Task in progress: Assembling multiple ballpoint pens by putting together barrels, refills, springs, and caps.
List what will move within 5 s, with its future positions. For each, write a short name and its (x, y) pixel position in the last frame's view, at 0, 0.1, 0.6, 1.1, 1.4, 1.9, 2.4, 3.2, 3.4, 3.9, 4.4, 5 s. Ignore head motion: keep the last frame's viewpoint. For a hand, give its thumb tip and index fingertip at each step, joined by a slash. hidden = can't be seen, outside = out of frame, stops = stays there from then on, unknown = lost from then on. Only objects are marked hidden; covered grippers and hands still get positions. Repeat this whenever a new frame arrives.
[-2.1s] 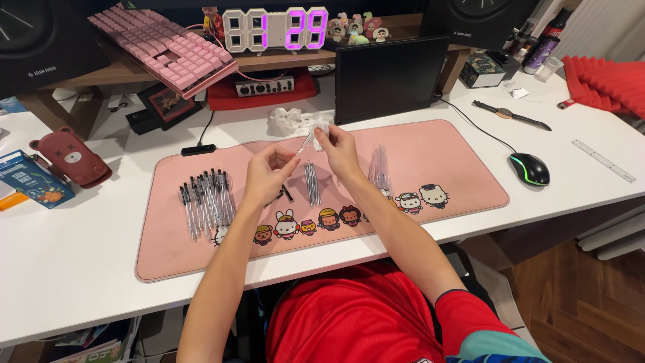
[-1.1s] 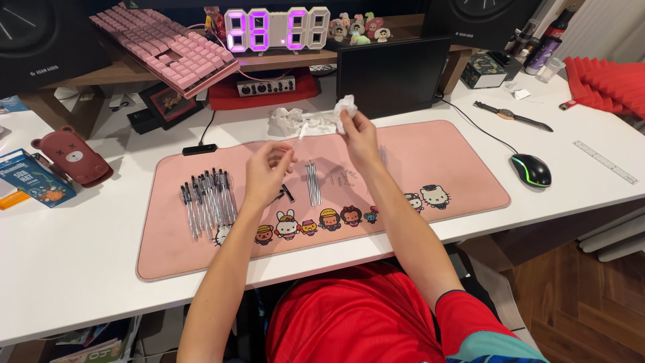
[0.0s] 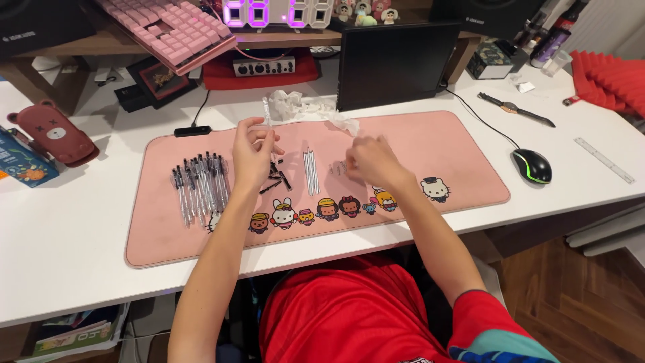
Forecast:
clear pen barrel: (269, 123) (269, 124) (271, 125) (274, 125) (273, 125) (275, 128) (276, 129) (287, 135) (287, 135) (289, 136) (302, 138) (255, 149)
small clear pen plug: hidden hidden hidden (320, 122) (321, 123) (318, 122) (316, 125) (310, 134) (309, 135) (309, 133) hidden hidden
left hand: (270, 132)/(263, 120) (270, 132)/(263, 121) (273, 132)/(268, 119) (278, 134)/(278, 125) (268, 133)/(270, 127) (267, 136)/(268, 129) (266, 137)/(268, 130) (273, 142)/(277, 134) (275, 142)/(279, 134) (281, 143)/(284, 135) (300, 147)/(298, 138) (252, 153)/(248, 151)
right hand: (350, 174)/(355, 171) (352, 179)/(356, 174) (350, 172)/(355, 170) (320, 117)/(319, 126) (327, 119)/(321, 131) (325, 120)/(321, 136) (323, 120)/(320, 137) (315, 126)/(316, 147) (312, 128)/(315, 149) (310, 126)/(315, 148) (318, 117)/(318, 143) (316, 160)/(323, 160)

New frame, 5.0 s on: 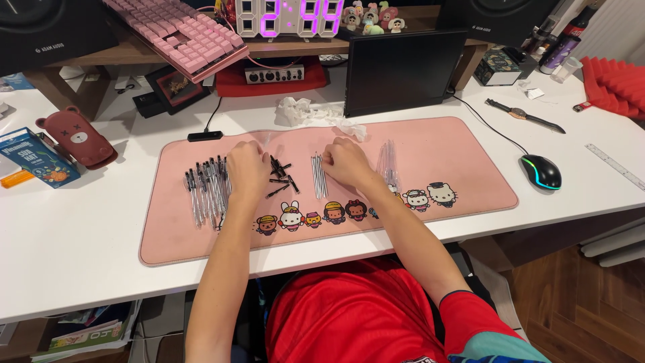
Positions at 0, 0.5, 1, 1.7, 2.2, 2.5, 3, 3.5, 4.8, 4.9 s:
white tissue: (353, 130) (353, 130) (353, 130) (353, 130) (343, 128) (343, 129) (299, 138) (298, 137) (306, 132) (307, 132)
thin pen refill: hidden (322, 173) (322, 143) (301, 146) (296, 136) (295, 133) (299, 128) (306, 127) (314, 133) (313, 142)
left hand: (262, 158)/(258, 155) (264, 167)/(254, 164) (308, 154)/(307, 162) (302, 152)/(304, 152) (298, 146)/(299, 148) (298, 144)/(298, 146) (298, 139)/(298, 139) (303, 140)/(287, 138) (309, 151)/(310, 151) (309, 151)/(313, 153)
right hand: (324, 164)/(331, 164) (321, 166)/(331, 165) (322, 148)/(326, 152) (310, 129)/(310, 130) (347, 139)/(343, 131) (341, 132)/(337, 122) (302, 140)/(301, 128) (306, 137)/(307, 130) (314, 130)/(309, 132) (316, 128)/(311, 130)

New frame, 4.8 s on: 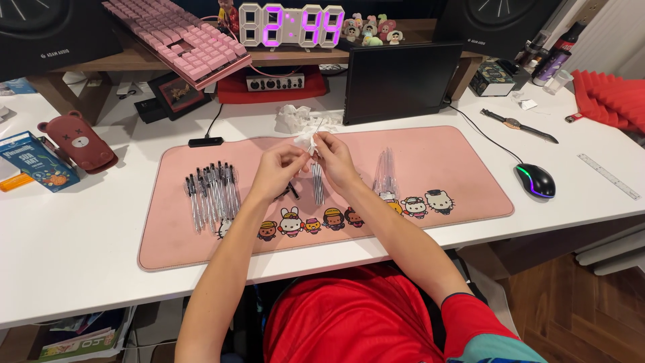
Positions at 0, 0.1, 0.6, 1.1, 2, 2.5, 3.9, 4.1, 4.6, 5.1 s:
white tissue: (307, 138) (308, 137) (309, 138) (321, 131) (312, 139) (320, 130) (310, 138) (313, 134) (334, 124) (329, 132)
thin pen refill: (313, 139) (313, 148) (310, 151) (312, 149) (301, 165) (291, 137) (313, 151) (314, 149) (317, 149) (296, 143)
left hand: (309, 157)/(310, 157) (309, 157)/(312, 158) (306, 155)/(312, 156) (308, 156)/(313, 159) (316, 161)/(318, 147) (298, 143)/(304, 153) (315, 159)/(317, 166) (313, 158)/(315, 165) (314, 166)/(315, 171) (299, 147)/(301, 153)
right hand: (314, 136)/(309, 138) (315, 135)/(310, 137) (315, 134)/(311, 135) (326, 127)/(322, 127) (319, 139)/(313, 135) (326, 131)/(323, 127) (316, 135)/(312, 137) (320, 134)/(316, 136) (343, 120)/(339, 119) (342, 131)/(345, 124)

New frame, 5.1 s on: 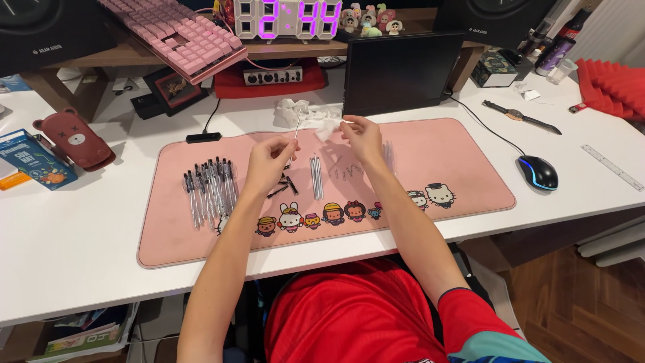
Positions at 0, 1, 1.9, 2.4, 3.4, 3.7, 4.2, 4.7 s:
clear pen barrel: hidden (261, 155) (298, 150) (308, 160) (303, 160) (302, 161) (301, 159) (300, 156)
thin pen refill: (295, 138) (321, 140) (334, 122) (342, 123) (319, 136) (311, 146) (307, 150) (304, 147)
left hand: (298, 143)/(300, 148) (265, 158)/(254, 164) (293, 151)/(297, 149) (308, 160)/(313, 160) (307, 154)/(310, 156) (304, 155)/(308, 156) (305, 154)/(308, 153) (301, 152)/(303, 151)
right hand: (342, 126)/(345, 118) (328, 121)/(326, 122) (350, 109)/(351, 104) (364, 105)/(364, 100) (331, 118)/(329, 115) (324, 123)/(322, 122) (320, 126)/(316, 127) (318, 128)/(311, 126)

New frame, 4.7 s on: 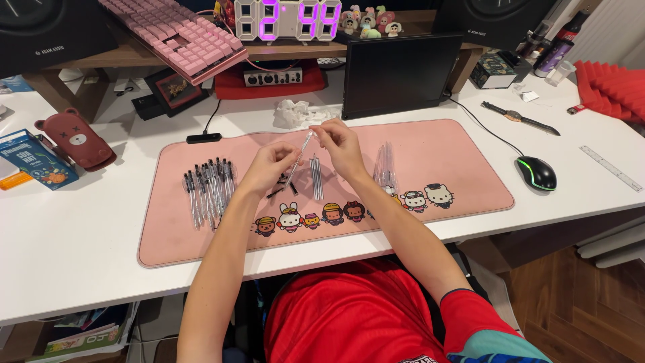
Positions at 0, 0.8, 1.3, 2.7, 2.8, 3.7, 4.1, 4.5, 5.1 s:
white tissue: (323, 130) (323, 130) (323, 130) (323, 130) (323, 130) (321, 129) (299, 144) (306, 141) (306, 140)
clear pen barrel: (299, 156) (252, 153) (254, 158) hidden hidden hidden hidden hidden (251, 159)
black pen cap: hidden hidden hidden (286, 155) (284, 154) (282, 145) (287, 146) (293, 147) (301, 148)
left hand: (300, 153)/(302, 152) (251, 158)/(244, 158) (256, 161)/(247, 160) (285, 150)/(284, 148) (283, 148)/(282, 147) (286, 143)/(283, 139) (296, 145)/(294, 146) (303, 143)/(303, 144) (305, 151)/(305, 153)
right hand: (317, 128)/(310, 127) (330, 122)/(322, 119) (333, 121)/(324, 127) (294, 166)/(292, 160) (292, 172)/(288, 165) (320, 136)/(319, 128) (294, 151)/(291, 141) (300, 143)/(298, 137) (304, 143)/(305, 133)

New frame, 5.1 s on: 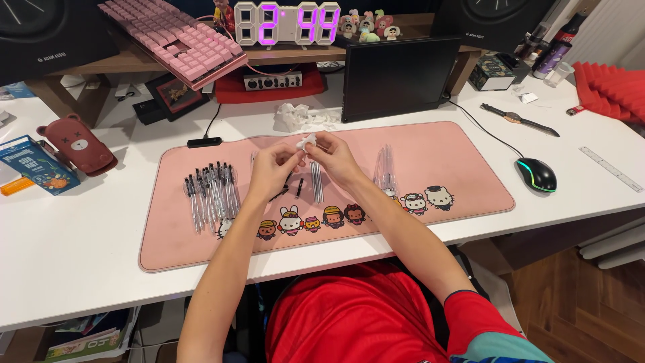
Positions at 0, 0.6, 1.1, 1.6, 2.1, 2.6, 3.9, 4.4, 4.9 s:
white tissue: (306, 143) (313, 139) (313, 138) (311, 144) (310, 144) (301, 159) (316, 137) stops
right hand: (305, 146)/(305, 137) (309, 140)/(311, 145) (311, 137)/(311, 141) (308, 142)/(314, 147) (305, 147)/(302, 145) (301, 162)/(299, 163) (313, 136)/(311, 134) stops

